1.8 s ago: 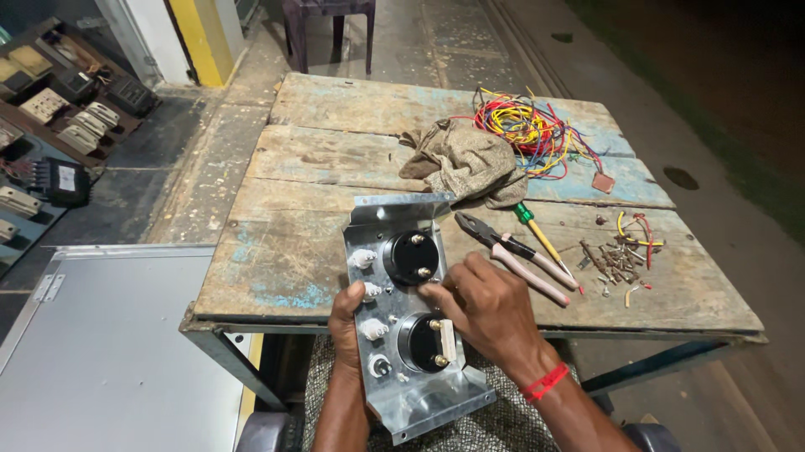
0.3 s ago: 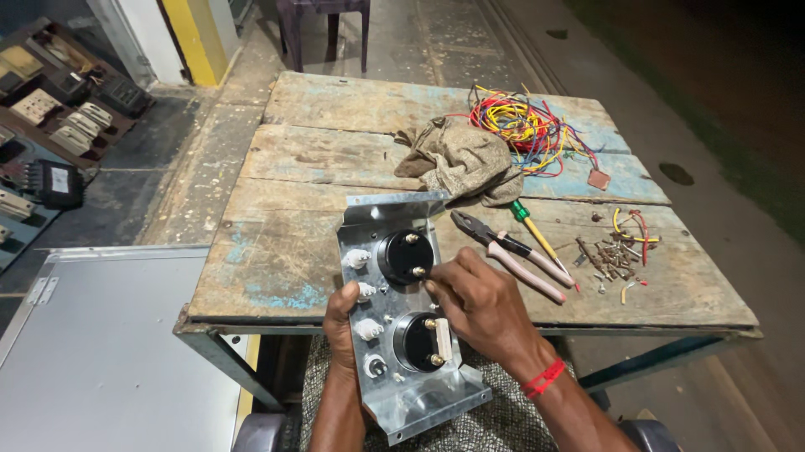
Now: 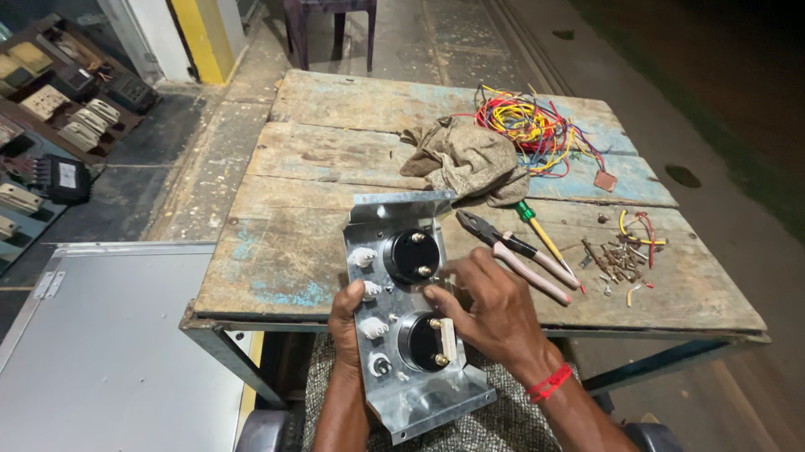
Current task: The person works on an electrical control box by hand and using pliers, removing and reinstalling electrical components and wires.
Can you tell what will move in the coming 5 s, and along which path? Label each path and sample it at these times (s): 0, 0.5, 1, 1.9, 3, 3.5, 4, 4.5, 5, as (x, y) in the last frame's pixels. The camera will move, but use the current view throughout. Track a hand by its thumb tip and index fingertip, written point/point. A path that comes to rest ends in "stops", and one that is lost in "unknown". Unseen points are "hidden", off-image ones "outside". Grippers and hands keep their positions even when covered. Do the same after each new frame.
left hand: (356, 281)/(386, 262) (354, 284)/(391, 264) (355, 283)/(386, 264) (352, 281)/(384, 261) (354, 286)/(387, 262) (355, 282)/(386, 263) (357, 282)/(391, 261) (351, 283)/(381, 261) (341, 284)/(365, 266)
right hand: (432, 292)/(447, 277) (436, 286)/(439, 273) (432, 284)/(438, 277) (434, 284)/(439, 273) (434, 287)/(438, 276) (434, 283)/(439, 274) (433, 283)/(439, 275) (510, 243)/(509, 235) (508, 275)/(506, 268)

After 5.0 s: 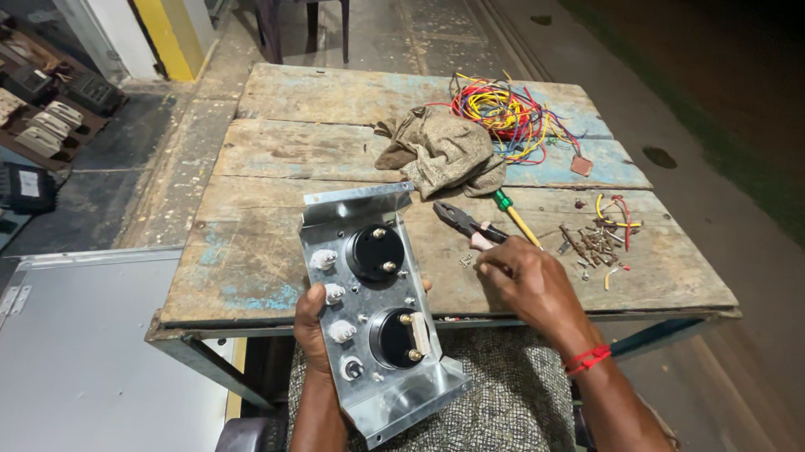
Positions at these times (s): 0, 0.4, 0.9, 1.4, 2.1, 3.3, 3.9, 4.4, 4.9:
metal control box panel with two black meters: (376, 309) (378, 310) (378, 311) (380, 312) (395, 310) (395, 306) (382, 307) (379, 308) (391, 309)
left hand: (315, 287)/(340, 267) (318, 286)/(340, 265) (320, 289)/(345, 265) (320, 292)/(349, 274) (352, 286)/(371, 291) (347, 286)/(365, 274) (319, 284)/(345, 261) (316, 286)/(364, 253) (340, 291)/(379, 265)
right hand: (486, 269)/(484, 262) (477, 265)/(475, 255) (470, 264)/(469, 260) (453, 240)/(456, 241) (368, 232)/(378, 230) (434, 212)/(431, 208) (466, 267)/(469, 256) (457, 265)/(464, 262) (367, 238)/(372, 228)

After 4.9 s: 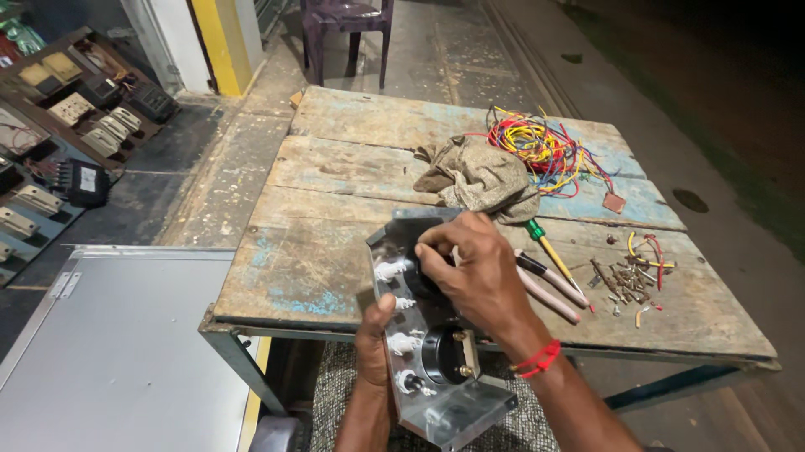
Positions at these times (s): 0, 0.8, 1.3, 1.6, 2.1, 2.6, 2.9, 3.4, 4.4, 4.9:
left hand: (389, 299)/(424, 278) (396, 301)/(429, 283) (400, 301)/(437, 284) (401, 301)/(438, 290) (398, 301)/(438, 292) (402, 302)/(442, 290) (403, 303)/(441, 293) (404, 305)/(436, 289) (409, 301)/(441, 290) (405, 307)/(435, 291)
right hand: (421, 251)/(425, 242) (412, 251)/(418, 244) (415, 253)/(422, 244) (415, 253)/(422, 245) (412, 251)/(423, 250) (416, 252)/(426, 246) (417, 255)/(424, 248) (418, 253)/(428, 249) (424, 251)/(437, 253) (420, 262)/(429, 252)

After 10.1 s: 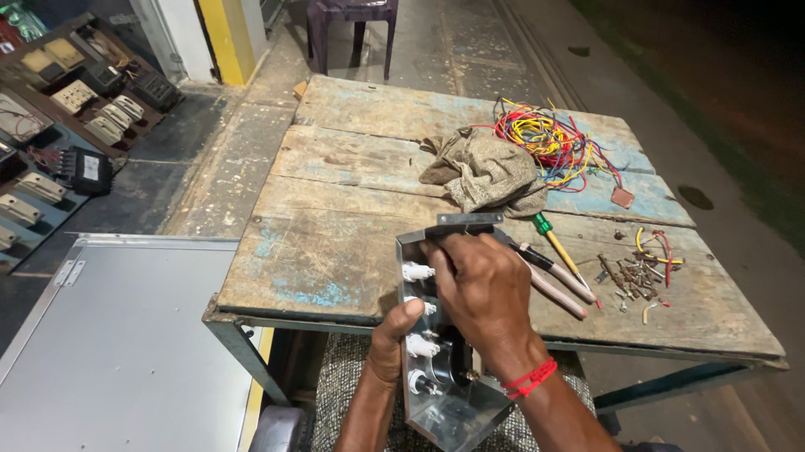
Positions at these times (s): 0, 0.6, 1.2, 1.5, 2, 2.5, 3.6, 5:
right hand: (434, 251)/(435, 247) (438, 250)/(444, 256) (431, 253)/(443, 252) (431, 255)/(435, 253) (432, 256)/(437, 251) (434, 260)/(436, 255) (434, 259)/(439, 254) (438, 260)/(446, 260)

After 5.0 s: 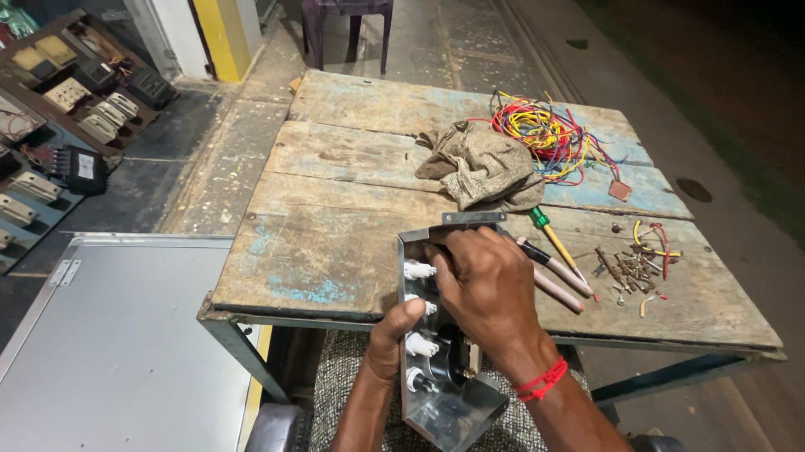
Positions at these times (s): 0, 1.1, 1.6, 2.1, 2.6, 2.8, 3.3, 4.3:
metal control box panel with two black meters: (445, 328) (425, 307) (406, 299) (416, 304) stops
left hand: (418, 303)/(452, 296) (373, 285)/(411, 258) (348, 280)/(388, 248) (357, 273)/(382, 257) (363, 281)/(399, 254) (357, 278)/(409, 251) (367, 279)/(401, 259) (366, 277)/(402, 259)
right hand: (432, 254)/(440, 255) (542, 233)/(544, 222) (540, 273)/(537, 263) (517, 282)/(516, 271) (514, 279)/(520, 279) (496, 287)/(507, 281) (409, 292)/(410, 278) (407, 297)/(406, 283)

